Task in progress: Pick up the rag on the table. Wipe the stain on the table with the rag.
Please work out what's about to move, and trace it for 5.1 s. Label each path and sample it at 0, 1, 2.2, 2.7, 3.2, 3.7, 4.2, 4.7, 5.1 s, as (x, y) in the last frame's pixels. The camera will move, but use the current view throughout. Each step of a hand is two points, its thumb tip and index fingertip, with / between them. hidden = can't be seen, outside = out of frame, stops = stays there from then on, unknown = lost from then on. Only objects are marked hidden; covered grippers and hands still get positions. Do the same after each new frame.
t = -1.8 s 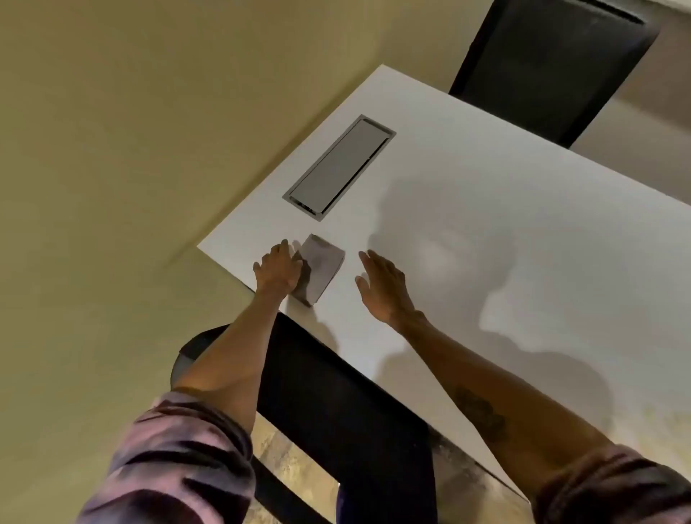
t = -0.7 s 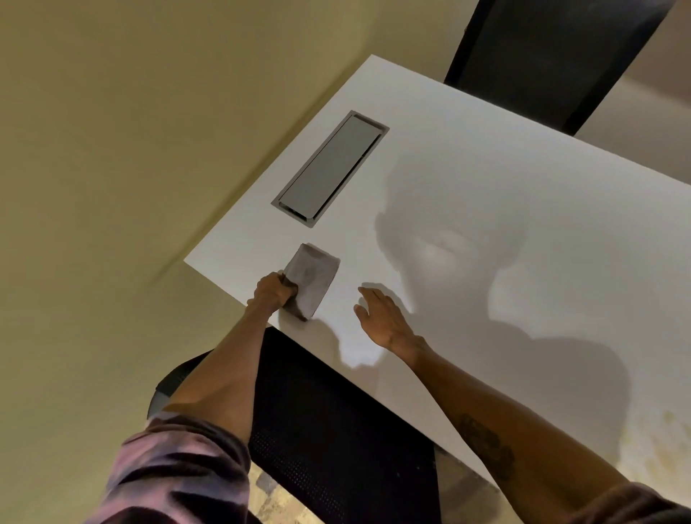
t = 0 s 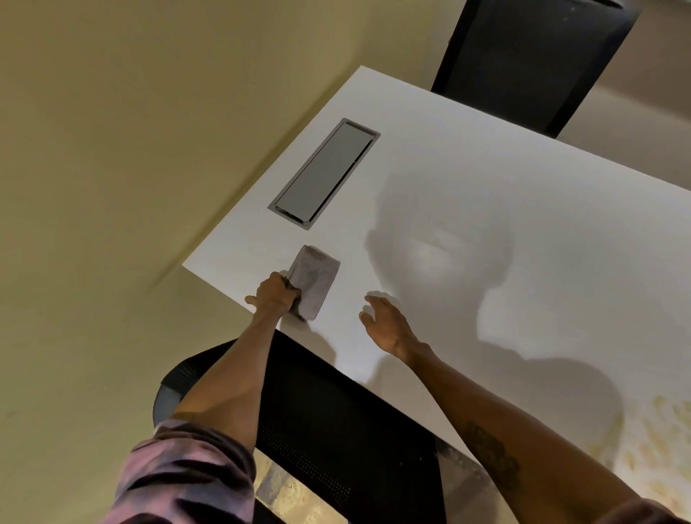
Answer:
folded gray rag: (312, 281) (559, 361) outside outside outside outside outside outside outside
left hand: (297, 293)/(283, 288) (521, 382)/(538, 376) (553, 416)/(545, 384) (568, 396)/(550, 370) (570, 390)/(559, 359) (569, 389)/(560, 356) stops
right hand: (364, 313)/(367, 298) (568, 351)/(547, 364) outside outside outside outside outside outside outside

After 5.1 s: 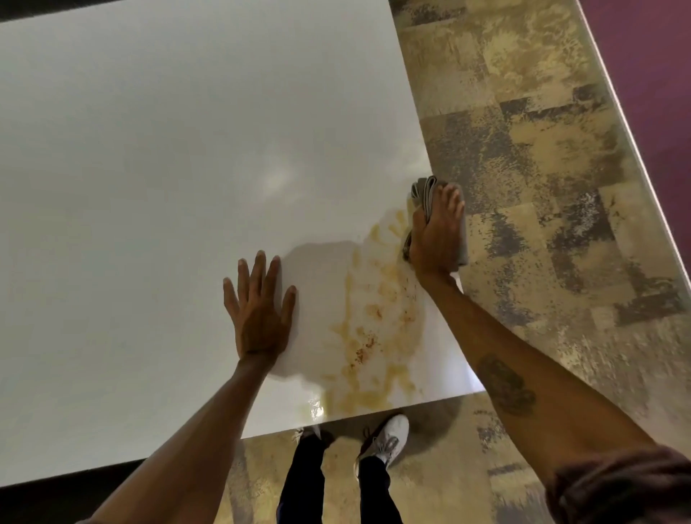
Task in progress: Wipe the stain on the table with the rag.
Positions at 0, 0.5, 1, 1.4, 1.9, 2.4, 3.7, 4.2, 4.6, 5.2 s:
folded gray rag: (436, 219) (427, 201) (421, 273) (427, 350) (412, 365) (418, 291) (384, 278) (383, 362) (359, 375) (369, 272)
left hand: (286, 288)/(270, 260) (285, 289)/(269, 260) (290, 291)/(272, 263) (284, 316)/(276, 287) (271, 323)/(278, 304) (281, 314)/(271, 285) (281, 314)/(266, 281) (265, 336)/(264, 300) (266, 332)/(257, 298) (269, 327)/(257, 296)
right hand: (423, 205)/(442, 188) (407, 199)/(415, 166) (390, 288)/(394, 257) (399, 364)/(401, 329) (389, 350)/(423, 334) (398, 275)/(424, 256) (351, 294)/(357, 264) (348, 372)/(358, 342) (333, 361)/(366, 342) (344, 256)/(370, 237)

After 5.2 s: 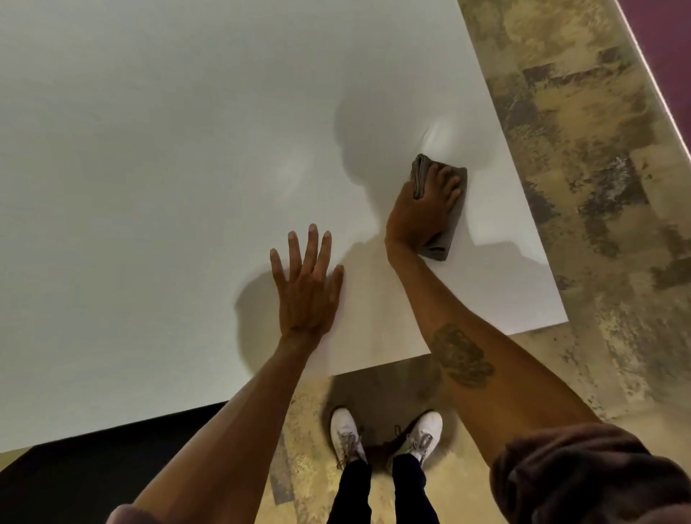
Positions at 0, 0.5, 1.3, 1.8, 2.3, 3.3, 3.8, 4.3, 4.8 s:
folded gray rag: (437, 204) (426, 177) (396, 307) (400, 345) (392, 346) (379, 344) (396, 343) (476, 329) (534, 321)
left hand: (336, 267)/(321, 237) (331, 265)/(320, 236) (323, 269)/(320, 237) (321, 272)/(320, 242) (328, 269)/(321, 238) (332, 268)/(328, 239) (334, 269)/(325, 238) (336, 269)/(327, 244) (340, 271)/(322, 241)
right hand: (413, 187)/(437, 168) (396, 171)/(404, 152) (382, 328)/(367, 295) (381, 367)/(359, 342) (374, 368)/(348, 347) (378, 375)/(346, 375) (391, 359)/(359, 367) (470, 345)/(440, 352) (527, 343)/(496, 339)

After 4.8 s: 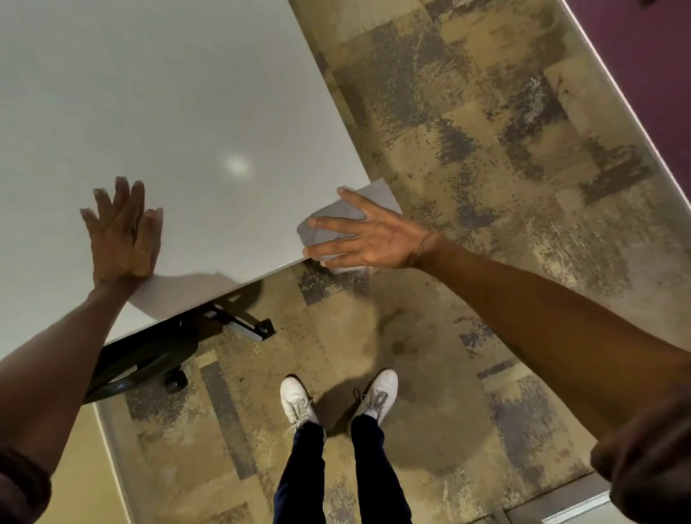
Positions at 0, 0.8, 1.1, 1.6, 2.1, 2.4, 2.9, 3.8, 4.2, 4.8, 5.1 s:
folded gray rag: (349, 226) (438, 205) (406, 186) (373, 159) (342, 86) (326, 43) (277, 13) (204, 126) (180, 212) (128, 287) (49, 289)
left hand: (151, 212)/(131, 185) (152, 211)/(138, 193) (149, 211)/(133, 189) (152, 209)/(140, 188) (146, 206)/(136, 184) (144, 207)/(136, 186) (143, 204)/(134, 185) (129, 207)/(129, 184) (118, 206)/(117, 179) (54, 244)/(68, 220) outside
right hand: (345, 249)/(316, 252) (434, 196)/(436, 164) (405, 167)/(404, 145) (374, 127)/(379, 122) (343, 52)/(351, 61) (324, 13)/(328, 19) (272, 7)/outside (188, 130)/(180, 102) (162, 212)/(159, 188) (115, 290)/(102, 266) (39, 283)/(29, 282)

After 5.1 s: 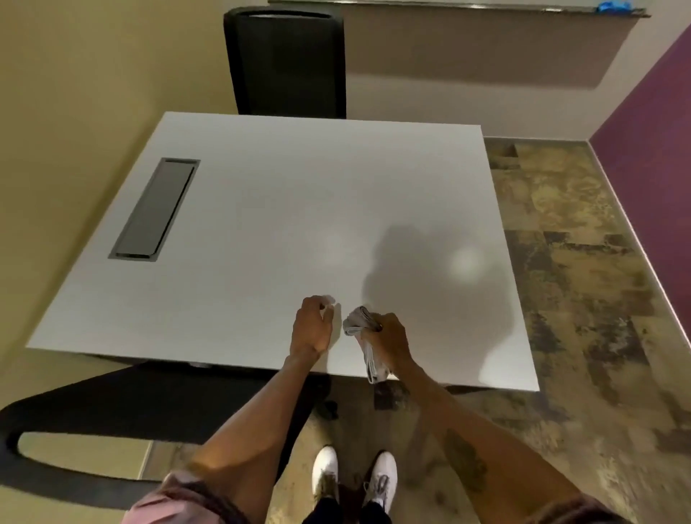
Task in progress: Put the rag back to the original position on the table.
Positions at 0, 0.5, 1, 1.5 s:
folded gray rag: (367, 339) (282, 311) (171, 298) (145, 287)
left hand: (329, 305)/(329, 304) (259, 304)/(264, 309) (150, 291)/(160, 293) (125, 296)/(135, 297)
right hand: (364, 334)/(359, 330) (278, 297)/(288, 294) (165, 285)/(183, 280) (132, 279)/(158, 274)

